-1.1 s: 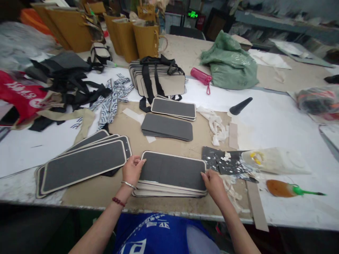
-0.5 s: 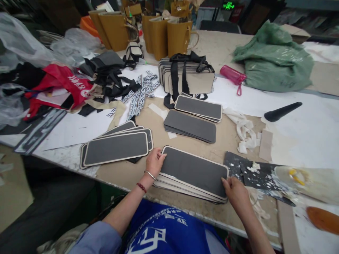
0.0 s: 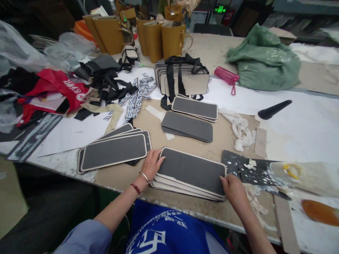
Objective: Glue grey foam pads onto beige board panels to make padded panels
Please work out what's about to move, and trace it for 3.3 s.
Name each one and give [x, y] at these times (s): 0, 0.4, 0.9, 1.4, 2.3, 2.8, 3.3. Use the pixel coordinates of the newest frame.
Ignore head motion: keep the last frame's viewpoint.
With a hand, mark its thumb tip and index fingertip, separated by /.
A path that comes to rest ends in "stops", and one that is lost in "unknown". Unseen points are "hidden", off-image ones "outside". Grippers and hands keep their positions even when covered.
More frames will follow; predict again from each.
left hand: [163, 158]/[163, 152] [166, 179]/[168, 160] [166, 178]/[168, 160] [166, 175]/[168, 162] [179, 167]/[180, 152] [180, 165]/[180, 150] [179, 171]/[180, 156]
right hand: [221, 177]/[226, 184] [221, 177]/[226, 183] [222, 177]/[226, 183] [223, 177]/[225, 183] [184, 166]/[191, 152] [208, 169]/[216, 158] [208, 170]/[216, 159]

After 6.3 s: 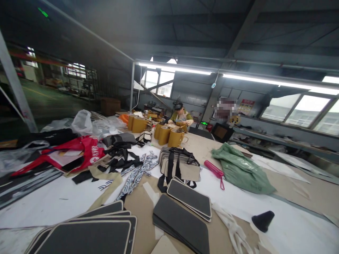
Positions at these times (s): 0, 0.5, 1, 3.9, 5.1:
grey padded panel with beige border: hidden hidden outside [87, 246] [89, 239]
beige board panel: [165, 247] [165, 247] [165, 247] outside outside

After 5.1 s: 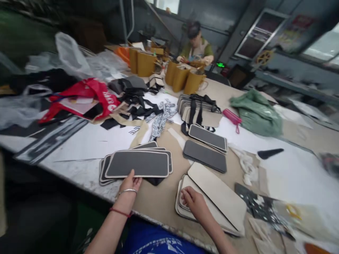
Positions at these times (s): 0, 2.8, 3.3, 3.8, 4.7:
grey foam pad: [51, 140] [51, 140] [48, 132] [69, 105] [219, 205]

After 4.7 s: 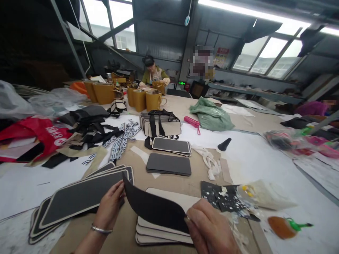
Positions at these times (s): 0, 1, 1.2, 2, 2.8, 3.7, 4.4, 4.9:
grey foam pad: [156, 210] [177, 213] [177, 212] stops
left hand: [125, 183]/[125, 181] [148, 198]/[144, 195] [149, 198]/[145, 197] [149, 199]/[144, 197] [148, 200]/[144, 198] [146, 202]/[144, 198] [147, 202]/[144, 199] [139, 201]/[138, 198]
right hand: [193, 220]/[185, 222] [209, 213]/[213, 224] [208, 212]/[211, 221] [206, 209]/[207, 219] [205, 213]/[207, 218] stops

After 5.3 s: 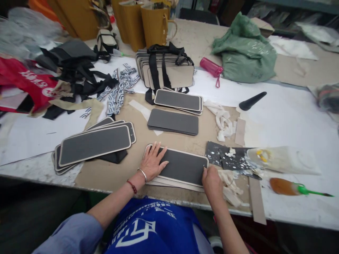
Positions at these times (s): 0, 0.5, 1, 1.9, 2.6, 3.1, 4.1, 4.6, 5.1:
grey foam pad: [179, 166] [177, 164] [177, 164] [177, 164] [177, 165] [179, 171] [174, 169] [162, 159] [159, 166]
beige board panel: [179, 167] [179, 167] [179, 167] [179, 167] [177, 165] [178, 170] [176, 169] [164, 158] [161, 164]
left hand: [166, 161]/[167, 148] [167, 164]/[166, 149] [166, 164]/[165, 150] [168, 160]/[169, 148] [148, 155]/[146, 148] [152, 157]/[150, 154] [146, 160]/[150, 149] [145, 161]/[149, 150] [150, 156]/[150, 149]
right hand: [205, 169]/[207, 172] [202, 166]/[208, 165] [182, 163]/[189, 151] [187, 161]/[194, 150] [206, 161]/[206, 157] [206, 163]/[206, 158] [206, 163]/[203, 158] unknown

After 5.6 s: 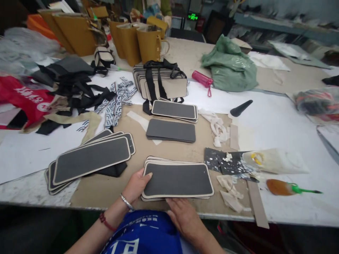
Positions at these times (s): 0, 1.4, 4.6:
grey foam pad: [177, 180] [159, 165] hidden
beige board panel: [177, 181] [159, 166] hidden
left hand: [155, 175]/[156, 171] [132, 158]/[134, 160] unknown
right hand: [168, 214]/[164, 199] [189, 165]/[189, 171] [206, 196]/[209, 194]

